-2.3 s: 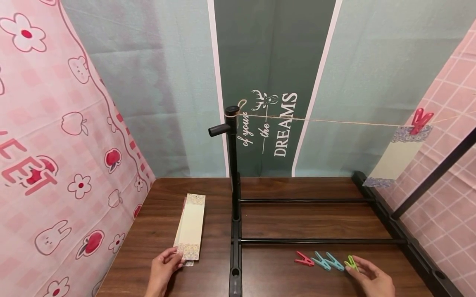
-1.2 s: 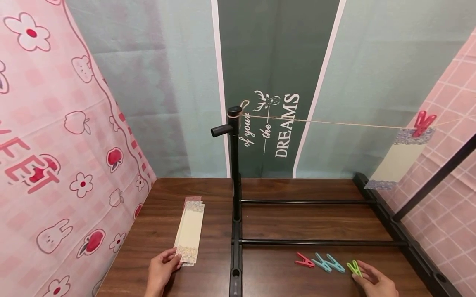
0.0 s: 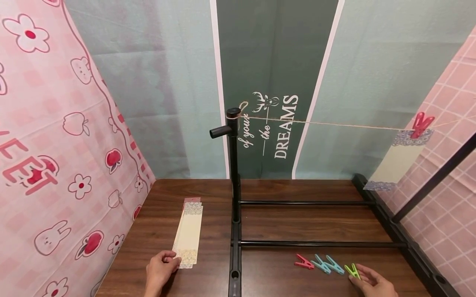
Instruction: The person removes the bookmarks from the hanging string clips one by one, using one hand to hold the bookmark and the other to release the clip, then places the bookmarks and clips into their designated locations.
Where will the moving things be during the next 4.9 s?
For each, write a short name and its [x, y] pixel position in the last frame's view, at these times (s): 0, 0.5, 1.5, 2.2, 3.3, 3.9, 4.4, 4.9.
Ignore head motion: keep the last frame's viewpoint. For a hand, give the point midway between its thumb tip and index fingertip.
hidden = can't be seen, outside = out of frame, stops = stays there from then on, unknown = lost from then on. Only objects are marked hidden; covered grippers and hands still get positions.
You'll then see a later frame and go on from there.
left hand: [180, 261] [181, 261] [191, 241] [204, 230] [244, 216] [269, 212] [291, 209] [304, 203]
right hand: [362, 276] [364, 274] [373, 258] [383, 243] [400, 218] [416, 201] [421, 179] [426, 166]

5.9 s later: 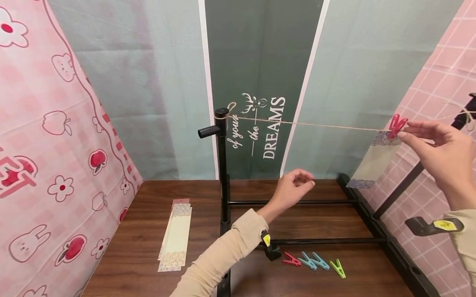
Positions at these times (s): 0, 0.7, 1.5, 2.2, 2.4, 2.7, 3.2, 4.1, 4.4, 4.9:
left hand: [321, 183] [333, 181] [350, 185] [356, 188] [357, 189] [360, 192] [362, 194] [361, 192] [357, 191] [352, 192]
right hand: [414, 129] [419, 118] [412, 112] [406, 114] [403, 116] [405, 118] [410, 120] [417, 117] [415, 117] [414, 112]

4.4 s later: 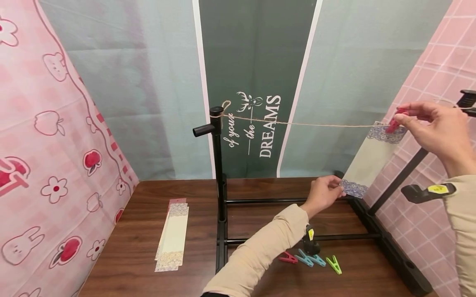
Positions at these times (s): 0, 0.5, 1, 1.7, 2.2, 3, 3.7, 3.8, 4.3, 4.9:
cream bookmark with blue patterned ends: [371, 161] [365, 162] [360, 163] [353, 168] [347, 171] [341, 174] [332, 176] [332, 176] [328, 177] [326, 179]
red clothespin: [396, 120] [394, 120] [396, 116] [396, 117] [395, 119] [394, 125] [389, 132] [390, 132] [389, 138] [384, 150]
left hand: [352, 188] [347, 189] [344, 190] [336, 195] [331, 198] [322, 201] [314, 203] [313, 203] [309, 205] [305, 206]
right hand: [407, 114] [406, 109] [412, 106] [411, 107] [411, 109] [410, 117] [403, 127] [404, 128] [401, 134] [396, 146]

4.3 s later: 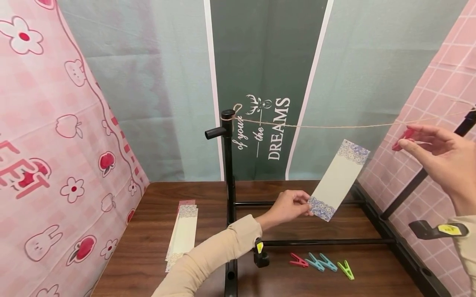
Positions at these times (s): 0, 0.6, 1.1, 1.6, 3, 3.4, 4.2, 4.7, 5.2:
cream bookmark with blue patterned ends: [338, 180] [337, 182] [333, 184] [324, 186] [290, 184] [286, 188] [271, 190] [258, 191] [252, 199]
red clothespin: [402, 140] [397, 152] [396, 155] [394, 166] [373, 187] [370, 193] [368, 204] [367, 208] [363, 215]
left hand: [319, 207] [315, 209] [309, 211] [303, 214] [275, 215] [270, 218] [257, 222] [246, 224] [242, 233]
right hand: [415, 136] [409, 149] [403, 157] [399, 167] [379, 189] [377, 195] [374, 207] [374, 212] [370, 217]

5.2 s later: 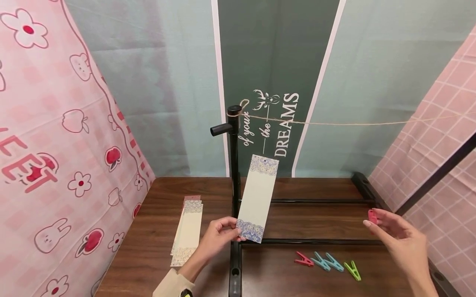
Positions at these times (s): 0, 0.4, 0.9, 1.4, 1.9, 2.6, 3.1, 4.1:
cream bookmark with blue patterned ends: [257, 198] [248, 204] [242, 213] [233, 220] [218, 221] [204, 223] [199, 226] [191, 231]
red clothespin: [373, 217] [369, 223] [365, 233] [363, 240] [365, 247] [363, 251] [360, 255] [360, 264]
left hand: [246, 232] [239, 238] [231, 247] [223, 257] [208, 258] [194, 257] [189, 256] [182, 259]
right hand: [380, 220] [376, 227] [372, 235] [369, 243] [370, 249] [370, 254] [366, 260] [370, 270]

